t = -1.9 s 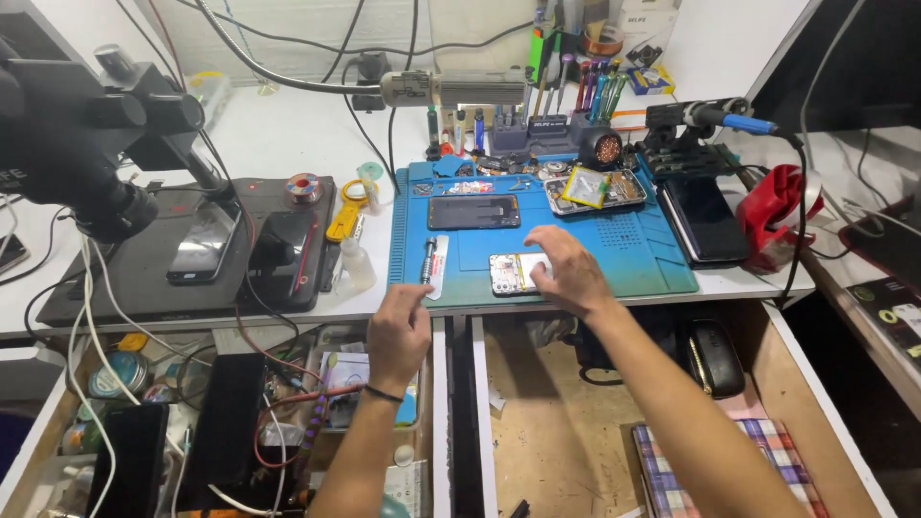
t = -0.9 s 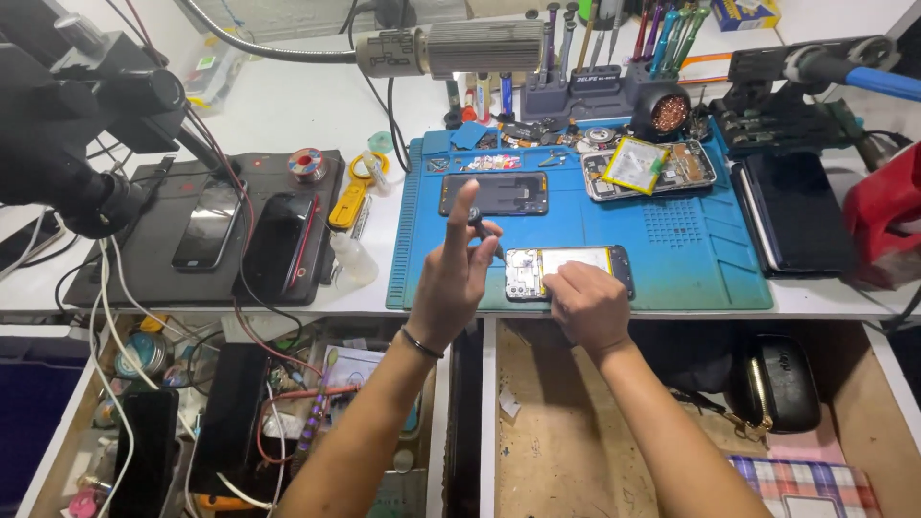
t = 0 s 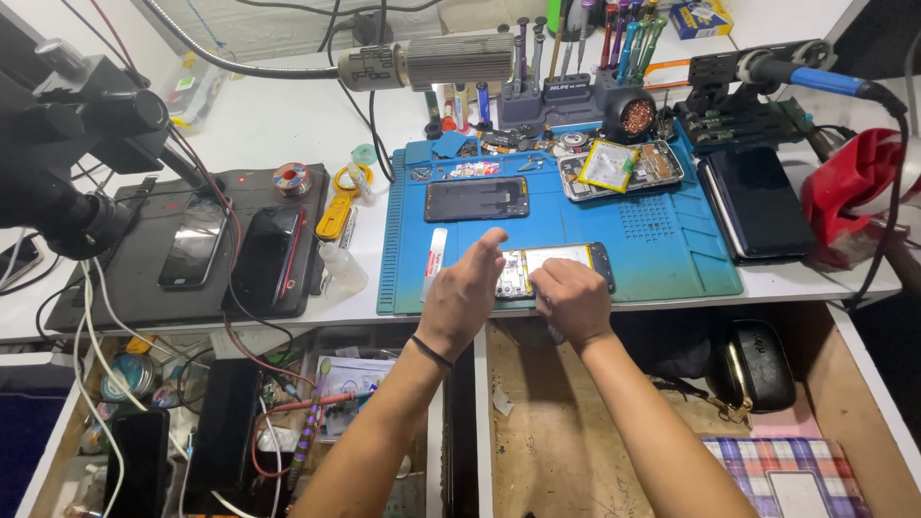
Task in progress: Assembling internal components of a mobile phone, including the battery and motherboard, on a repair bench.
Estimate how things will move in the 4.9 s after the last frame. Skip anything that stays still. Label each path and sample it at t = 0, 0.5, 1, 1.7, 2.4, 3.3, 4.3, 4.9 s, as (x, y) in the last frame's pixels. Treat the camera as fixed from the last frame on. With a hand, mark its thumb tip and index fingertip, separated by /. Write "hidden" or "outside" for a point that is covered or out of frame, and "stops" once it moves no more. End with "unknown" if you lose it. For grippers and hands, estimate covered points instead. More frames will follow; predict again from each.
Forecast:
black and silver precision screwdriver: (494, 255) hidden hidden (465, 282) (500, 271) hidden hidden (477, 257)
left hand: (497, 261)/(506, 235) (514, 262)/(506, 260) (505, 279)/(506, 277) (475, 295)/(470, 277) (496, 277)/(510, 268) (515, 253)/(485, 252) (516, 273)/(492, 259) (486, 264)/(498, 241)

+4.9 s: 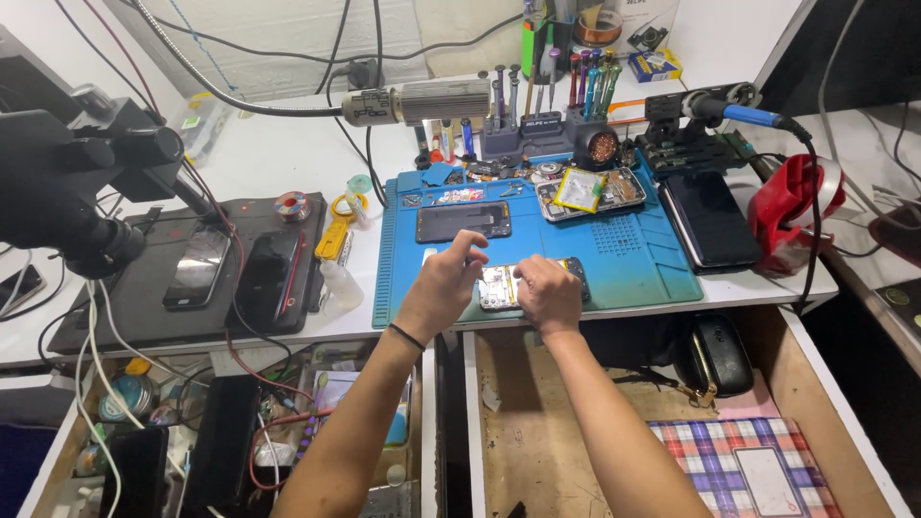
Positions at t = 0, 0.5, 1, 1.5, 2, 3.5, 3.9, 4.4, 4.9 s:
black and silver precision screwdriver: (468, 259) (465, 258) (484, 259) hidden hidden hidden hidden (481, 242) hidden
left hand: (476, 266)/(486, 245) (472, 264)/(481, 235) (480, 270)/(495, 254) (492, 260)/(495, 244) (493, 249)/(470, 247) (480, 260)/(488, 248) (482, 257)/(486, 248) (479, 253)/(487, 245) (483, 248)/(474, 240)

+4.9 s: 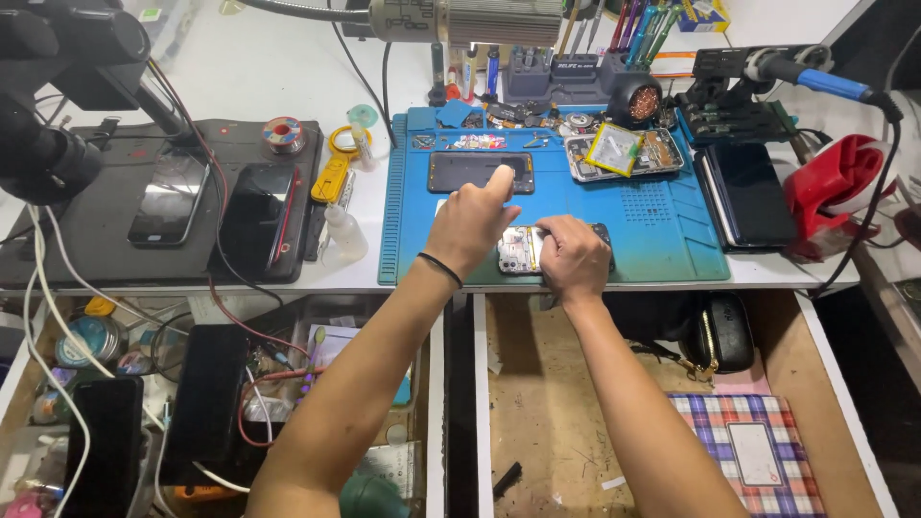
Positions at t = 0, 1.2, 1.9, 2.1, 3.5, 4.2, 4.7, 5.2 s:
black and silver precision screwdriver: hidden (506, 209) (489, 205) (470, 198) (441, 229) (481, 235) (485, 235) (511, 228)
left hand: (511, 210)/(505, 200) (506, 220)/(518, 202) (496, 210)/(503, 191) (481, 193)/(480, 172) (456, 225)/(438, 220) (505, 241)/(496, 215) (503, 239)/(497, 219) (508, 241)/(523, 224)
right hand: (559, 236)/(537, 230) (555, 235)/(536, 229) (556, 234)/(537, 229) (556, 235)/(537, 230) (539, 237)/(532, 220) (547, 236)/(536, 234) stops

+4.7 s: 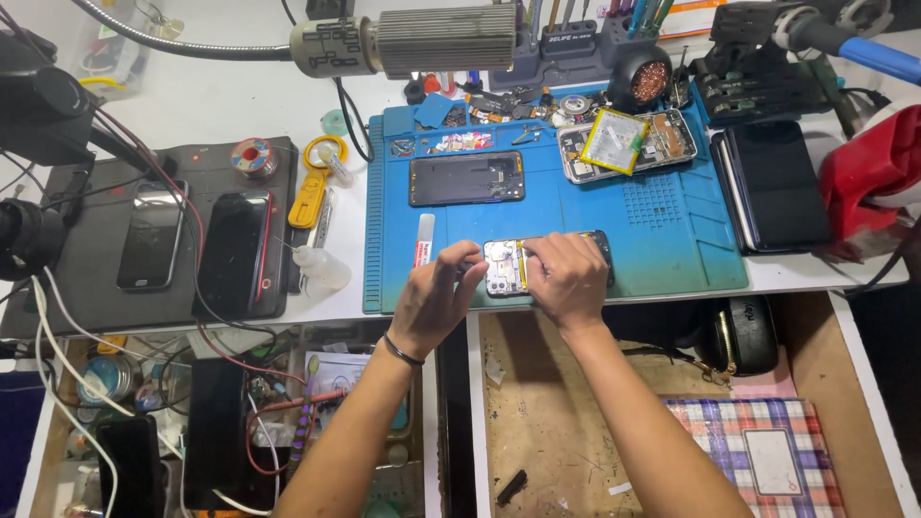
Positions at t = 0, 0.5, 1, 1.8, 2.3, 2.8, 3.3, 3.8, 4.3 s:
black and silver precision screwdriver: (463, 269) (491, 260) (496, 267) hidden hidden (470, 253) (475, 253) (480, 252) (486, 251)
left hand: (484, 270)/(475, 251) (490, 272)/(504, 256) (494, 272)/(508, 265) (490, 272)/(497, 260) (500, 264)/(468, 260) (477, 273)/(474, 260) (492, 276)/(500, 267) (481, 280)/(489, 266) (484, 274)/(494, 256)

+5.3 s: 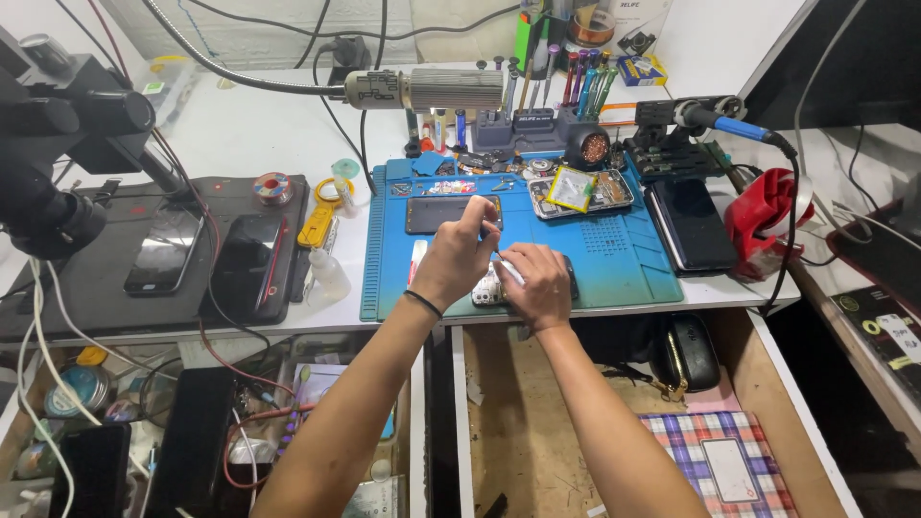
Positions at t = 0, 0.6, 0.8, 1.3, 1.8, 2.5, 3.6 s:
black and silver precision screwdriver: (484, 236) (468, 248) (470, 251) (470, 251) (479, 255) hidden (468, 259)
left hand: (494, 238)/(495, 220) (473, 252)/(478, 239) (474, 257)/(480, 243) (477, 259)/(483, 242) (477, 270)/(487, 252) (493, 259)/(483, 246) (485, 266)/(463, 252)
right hand: (494, 263)/(502, 258) (497, 258)/(513, 274) (503, 257)/(518, 276) (504, 255)/(515, 269) (509, 259)/(522, 280) (505, 255)/(515, 266) (502, 256)/(510, 264)

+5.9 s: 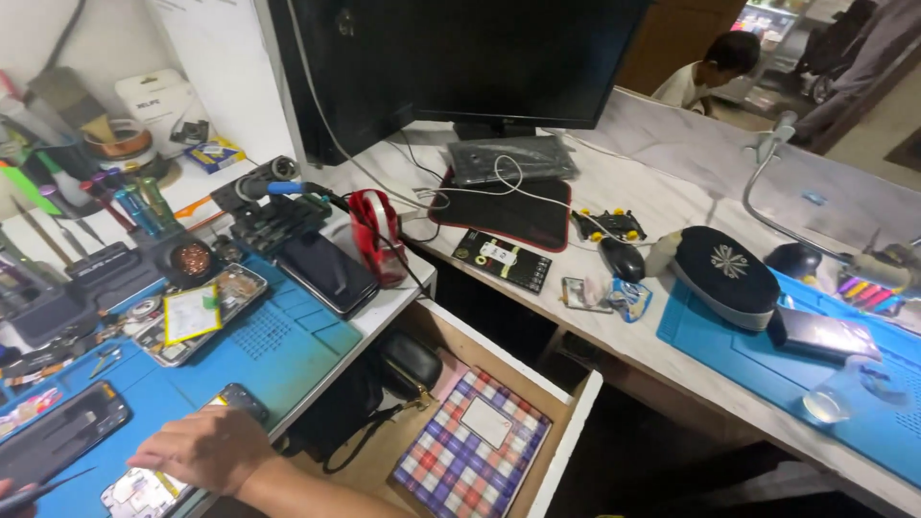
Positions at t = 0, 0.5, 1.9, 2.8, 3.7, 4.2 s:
right hand: (133, 461)/(160, 455) (157, 442)/(156, 443) (168, 417)/(165, 412) (203, 450)/(203, 455) (176, 451)/(169, 431) (167, 455)/(161, 430)

